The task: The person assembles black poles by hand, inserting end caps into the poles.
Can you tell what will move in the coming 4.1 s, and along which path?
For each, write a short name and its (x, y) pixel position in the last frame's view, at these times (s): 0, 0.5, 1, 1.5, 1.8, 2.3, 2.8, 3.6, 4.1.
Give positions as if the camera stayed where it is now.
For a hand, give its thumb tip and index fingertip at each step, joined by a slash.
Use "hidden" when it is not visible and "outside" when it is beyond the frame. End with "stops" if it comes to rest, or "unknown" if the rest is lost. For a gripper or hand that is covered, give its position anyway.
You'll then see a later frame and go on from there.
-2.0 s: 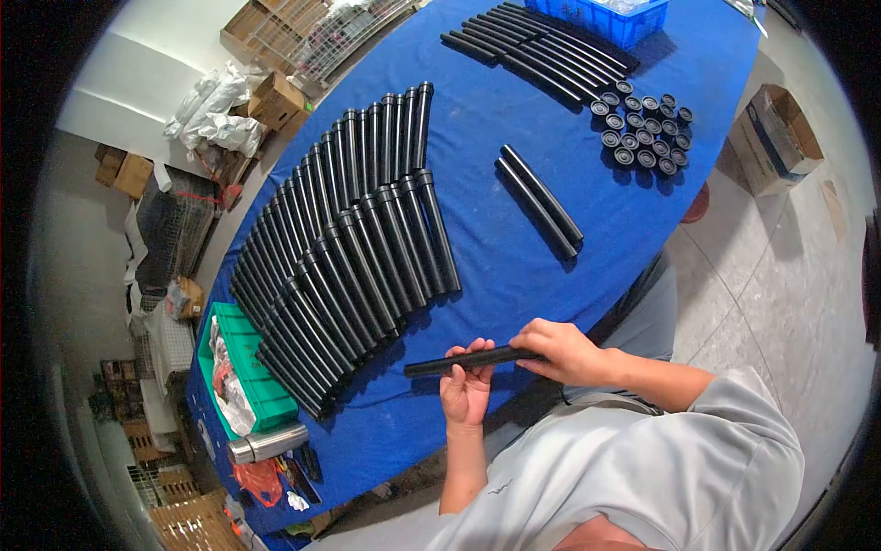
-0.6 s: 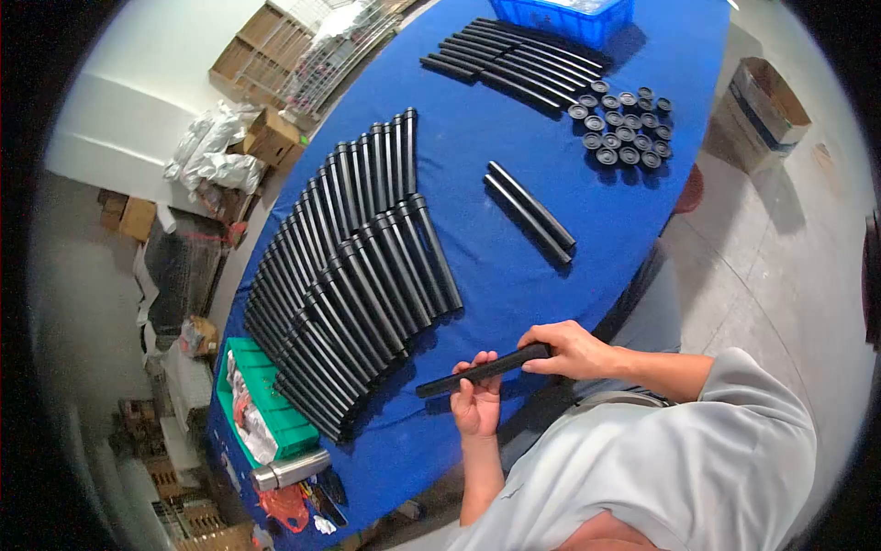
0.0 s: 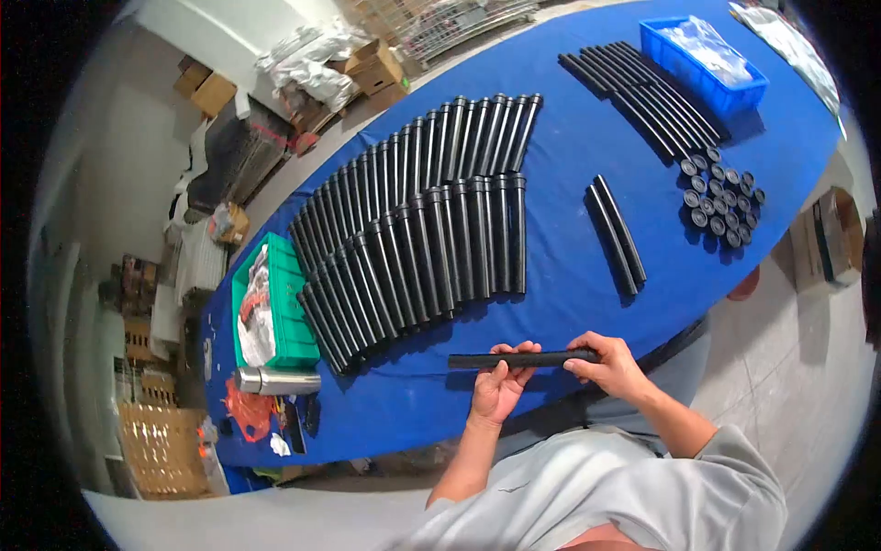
black pole with end cap: (524, 360) (586, 299) (570, 179) (516, 130) stops
black pole: (613, 238) (613, 238) (613, 238) (613, 238) (613, 238) (613, 238) (613, 238) (595, 246) (578, 331)
left hand: (501, 363)/(508, 347) (535, 359)/(539, 332) (570, 341)/(560, 314) (570, 340)/(563, 326) (568, 342)/(564, 327) (565, 339)/(564, 327) (565, 335)/(563, 329) (558, 333)/(557, 327) (587, 368)/(606, 342)
right hand: (568, 368)/(570, 352) (612, 275)/(612, 267) (565, 171)/(571, 181) (505, 120)/(516, 124) (495, 129)/(509, 131) (503, 121)/(516, 132) (602, 172)/(610, 169) (604, 302)/(600, 280) (619, 388)/(616, 358)

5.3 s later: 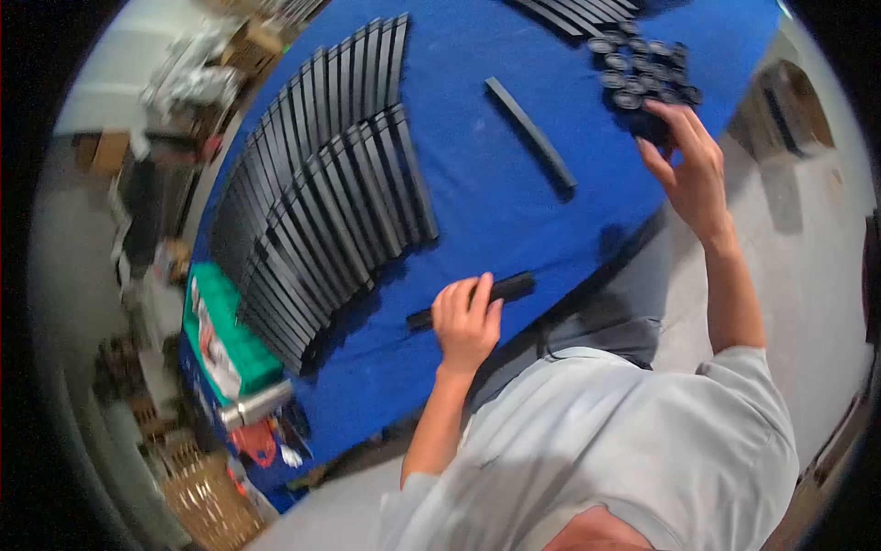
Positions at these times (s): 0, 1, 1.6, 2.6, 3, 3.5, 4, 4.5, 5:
black pole: (471, 302) (458, 299) (466, 326) (467, 328) (426, 336) (466, 327) (459, 343) (464, 340) (445, 314)
round black end cap: (652, 129) (616, 162) stops
left hand: (497, 301)/(489, 277) (470, 320)/(451, 298) (459, 346)/(447, 322) (469, 351)/(465, 324) (429, 348)/(421, 324) (464, 336)/(449, 327) (466, 363)/(464, 330) (467, 356)/(463, 331) (452, 329)/(454, 299)
right hand: (643, 139)/(650, 105) (529, 306)/(509, 261) (486, 351)/(470, 321) (496, 340)/(484, 313) (495, 371)/(471, 323) (494, 342)/(486, 317) (496, 347)/(475, 325) (498, 352)/(491, 329) (500, 318)/(521, 286)

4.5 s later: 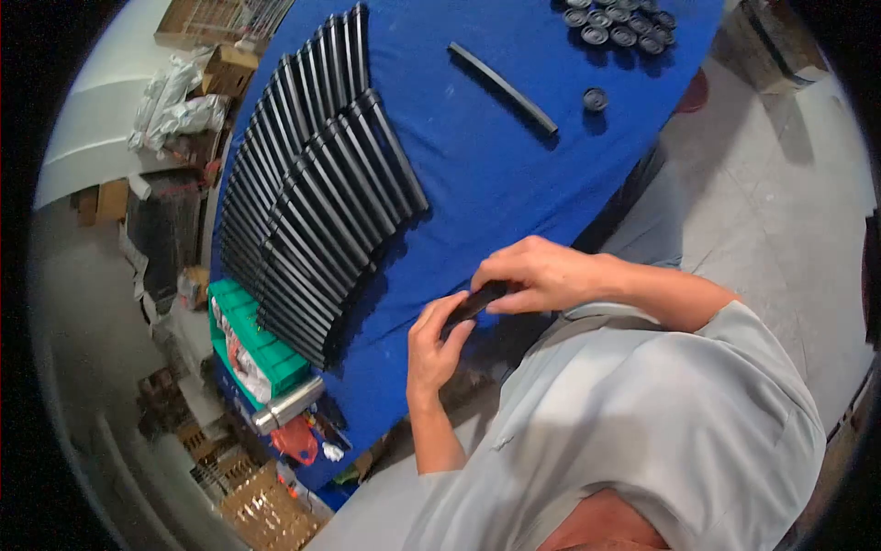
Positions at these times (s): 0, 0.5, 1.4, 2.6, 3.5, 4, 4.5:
black pole: (471, 307) (451, 287) (415, 307) (417, 313) (436, 293) stops
round black end cap: (595, 99) (595, 99) (575, 139) (488, 278) (500, 255) stops
left hand: (473, 323)/(465, 298) (454, 298)/(453, 267) (441, 297)/(427, 281) (440, 300)/(428, 286) (429, 306)/(421, 289) (432, 304)/(424, 288) (436, 306)/(423, 289)
right hand: (497, 314)/(487, 291) (492, 277)/(509, 241) (570, 161)/(578, 126) (484, 295)/(471, 271) (482, 278)/(475, 254) (484, 277)/(478, 257) (481, 281)/(478, 262)

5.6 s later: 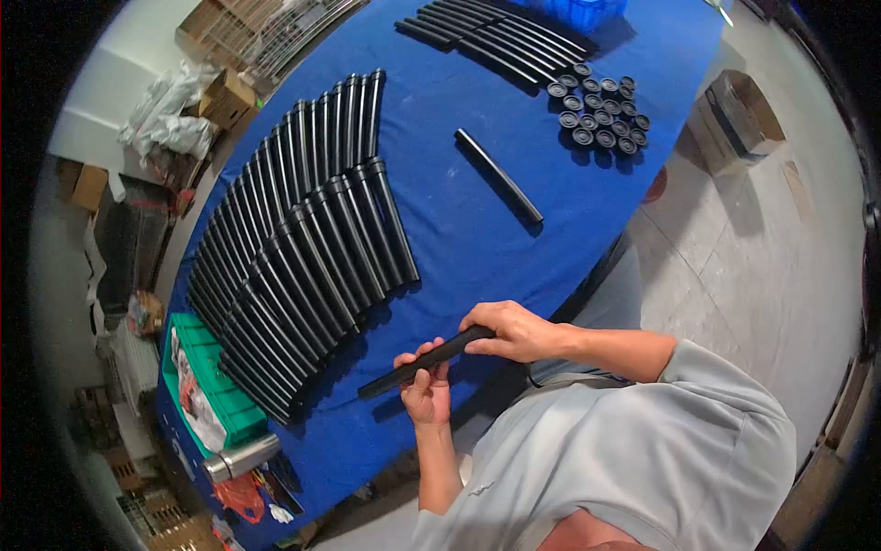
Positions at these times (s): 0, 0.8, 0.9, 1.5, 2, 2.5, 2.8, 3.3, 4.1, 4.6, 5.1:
right hand: (470, 351)/(466, 330) (472, 360)/(464, 332) (476, 368)/(466, 339) (472, 366)/(460, 339) stops

